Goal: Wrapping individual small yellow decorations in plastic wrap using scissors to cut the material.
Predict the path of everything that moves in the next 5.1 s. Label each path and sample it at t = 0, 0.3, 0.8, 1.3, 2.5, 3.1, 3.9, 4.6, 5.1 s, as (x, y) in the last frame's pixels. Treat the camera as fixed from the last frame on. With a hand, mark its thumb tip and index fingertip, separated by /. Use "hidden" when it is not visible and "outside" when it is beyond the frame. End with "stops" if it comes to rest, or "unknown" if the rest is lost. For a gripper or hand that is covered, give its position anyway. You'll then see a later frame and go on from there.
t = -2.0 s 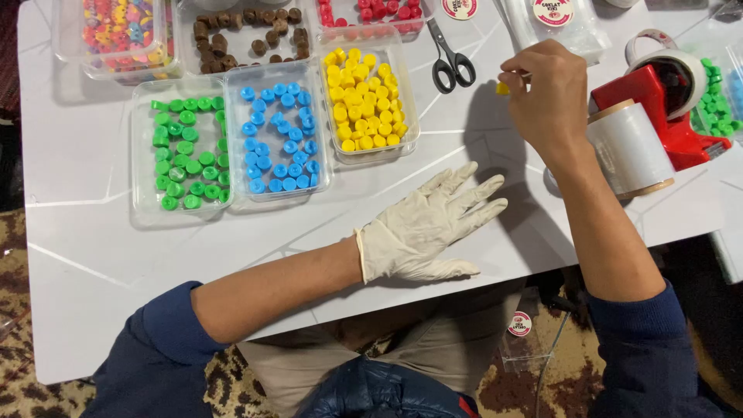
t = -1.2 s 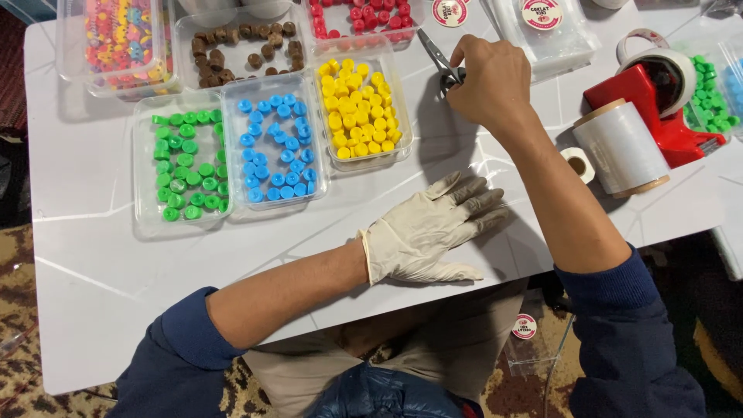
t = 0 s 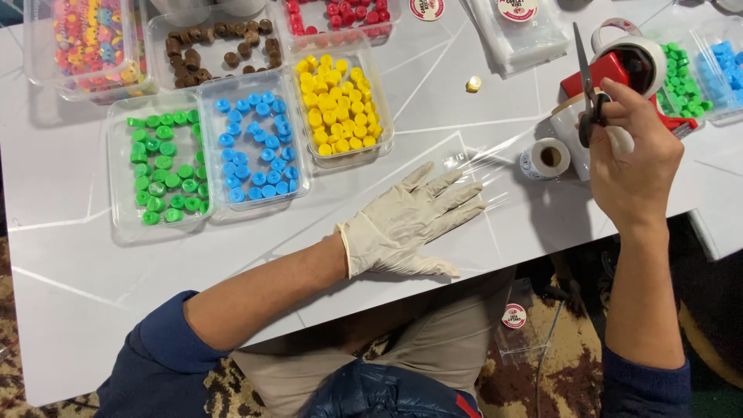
black-handled scissors: (589, 93) (591, 88) (618, 81) (637, 78) (550, 123) (567, 154) (494, 289) (486, 283) (477, 282)
roll of plastic wrap: (584, 130) (566, 128) (578, 140) (573, 138) (607, 134) (590, 139) stops
small roll of sticker labels: (544, 159) (536, 162) (510, 174) (494, 179) (533, 165) (541, 162) stops
left hand: (458, 280)/(484, 205) (450, 282)/(478, 206) (424, 295)/(451, 215) (407, 305)/(435, 226) (410, 305)/(437, 226) (405, 303)/(431, 229) (409, 283)/(428, 222) (410, 283)/(432, 223) (409, 294)/(442, 230)
right hand: (603, 129)/(607, 83) (588, 126)/(598, 86) (623, 122)/(651, 66) (631, 108)/(668, 62) (555, 143)/(565, 103) (566, 185)/(590, 144) (525, 318)/(500, 297) (493, 309)/(489, 288) (482, 307)/(482, 289)

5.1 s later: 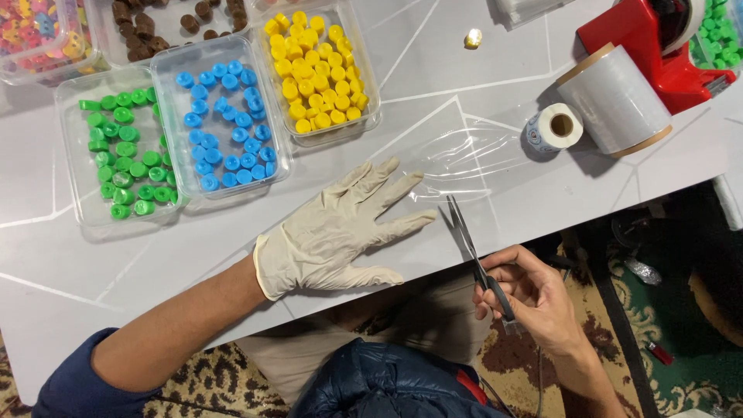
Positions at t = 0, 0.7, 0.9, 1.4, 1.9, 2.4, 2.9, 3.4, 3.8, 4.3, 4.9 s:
black-handled scissors: (478, 265) (475, 263) (475, 262) (476, 261) (477, 261) (478, 260) (479, 257) (478, 253) (474, 249) (476, 248) (475, 243)
right hand: (483, 291)/(483, 271) (480, 290)/(480, 271) (477, 290)/(480, 269) (475, 288)/(479, 268) (478, 286)/(482, 268) (483, 283)/(485, 268) (485, 283)/(487, 266) (479, 275)/(483, 259) (474, 269)/(478, 257) (477, 267)/(482, 258) (475, 262)/(480, 253)

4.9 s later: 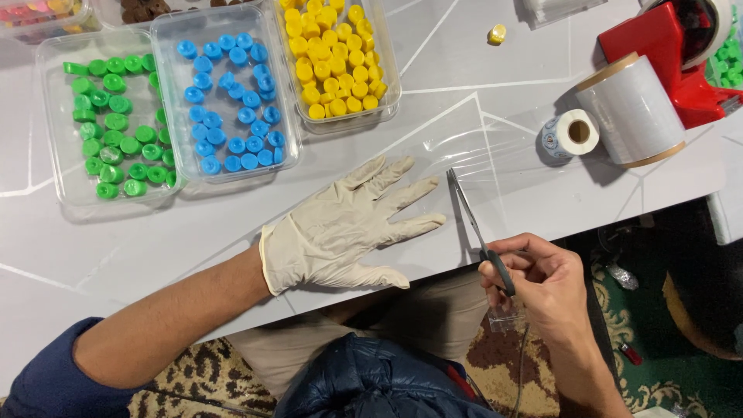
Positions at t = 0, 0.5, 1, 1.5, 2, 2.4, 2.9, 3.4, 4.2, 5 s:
black-handled scissors: (483, 245) (482, 240) (481, 237) (479, 233) (477, 227) (476, 221) (472, 208) (497, 215) (478, 189) (508, 249)
piece of clear plastic wrap: hidden hidden hidden hidden hidden hidden (420, 186) (422, 189) (415, 199) (430, 227)
left hand: (405, 290)/(443, 217) (404, 288)/(442, 218) (404, 289)/(441, 219) (402, 290)/(442, 220) (403, 290)/(442, 222) (403, 291)/(443, 222) (402, 290)/(440, 222) (405, 289)/(440, 221) (404, 291)/(431, 218) (403, 321)/(444, 264)
right hand: (482, 265)/(487, 255) (484, 260)/(485, 252) (483, 255)/(486, 246) (480, 254)/(483, 245) (479, 246)/(483, 238) (477, 243)/(482, 233) (474, 226)/(478, 219) (501, 239)/(505, 227) (483, 211)/(487, 198) (506, 273)/(508, 252)

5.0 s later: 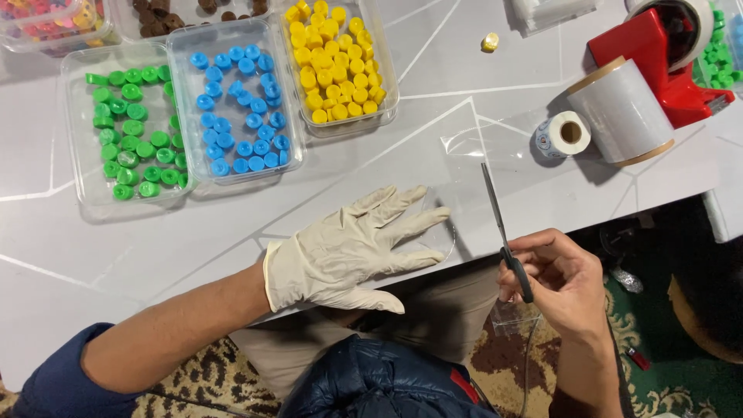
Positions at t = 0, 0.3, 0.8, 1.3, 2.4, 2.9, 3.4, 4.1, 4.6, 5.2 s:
black-handled scissors: (506, 245) (516, 247) (515, 248) (512, 248) (455, 264) (429, 251) (412, 263) (411, 268) (404, 273) (424, 250)
piece of clear plastic wrap: (430, 223) (430, 226) (432, 234) (415, 228) (388, 181) (394, 193) (392, 189) (392, 188) (384, 182) (392, 186)
left hand: (404, 313)/(443, 258) (406, 313)/(448, 255) (420, 284)/(445, 275) (423, 260)/(422, 250) (391, 172)/(383, 157) (401, 186)/(394, 169) (395, 178)/(388, 160) (395, 178)/(389, 163) (389, 168)/(383, 151) (393, 178)/(389, 157)
right hand: (505, 268)/(507, 248) (514, 275)/(519, 249) (511, 276)/(516, 252) (513, 273)/(515, 249) (468, 286)/(460, 270) (436, 276)/(433, 257) (422, 289)/(415, 267) (423, 294)/(416, 267) (425, 301)/(417, 272) (429, 277)/(428, 253)

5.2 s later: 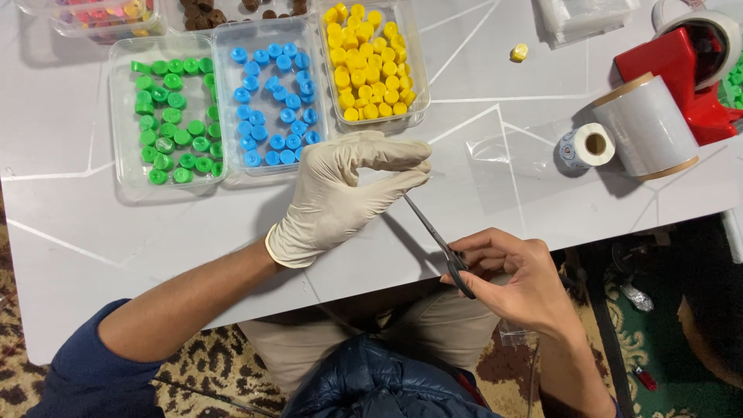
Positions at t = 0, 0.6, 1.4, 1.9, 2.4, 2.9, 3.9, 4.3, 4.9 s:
black-handled scissors: (446, 250) (438, 258) (448, 234) (422, 259) stops
piece of clear plastic wrap: (425, 182) (419, 178) (423, 175) (428, 191) (430, 179) (434, 168) (440, 159) (433, 159) (469, 155)
left hand: (426, 174)/(424, 155) (421, 167)/(417, 149) (425, 171)/(420, 145) (426, 193)/(428, 164) (425, 189)/(417, 102) (419, 211)/(418, 117) (411, 188)/(405, 188) (395, 178)/(397, 186) (388, 172)/(389, 157)
right hand: (449, 276)/(449, 253) (445, 281)/(440, 258) (468, 255)/(459, 229) (422, 214)/(444, 126) (431, 179)/(436, 134) (444, 162)/(453, 123) (450, 152)/(464, 126) (444, 151)/(456, 125) (483, 151)/(492, 130)

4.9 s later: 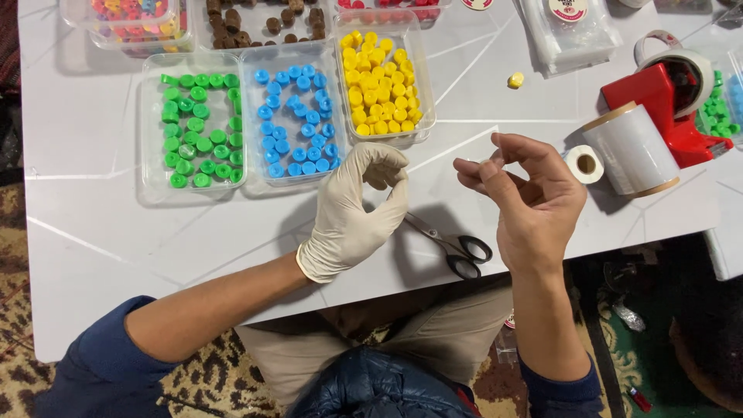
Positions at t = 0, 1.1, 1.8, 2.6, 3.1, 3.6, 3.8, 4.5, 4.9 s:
piece of clear plastic wrap: (474, 167) (416, 204) (423, 207) (414, 201) (411, 205) (440, 236) (445, 243) (457, 207) (487, 171)
left hand: (399, 181)/(402, 167) (423, 179)/(423, 165) (427, 173)/(422, 155) (421, 169)/(416, 148) (424, 159)/(411, 142) (405, 146)/(398, 127) (395, 151)/(403, 125) (426, 205)/(438, 184) (426, 193)/(445, 180)
right hand: (486, 164)/(495, 146) (416, 215)/(425, 159) (429, 221)/(428, 172) (413, 221)/(420, 183) (408, 227)/(416, 192) (428, 244)/(446, 183) (447, 251)/(464, 168) (458, 216)/(464, 147) (512, 171)/(496, 155)

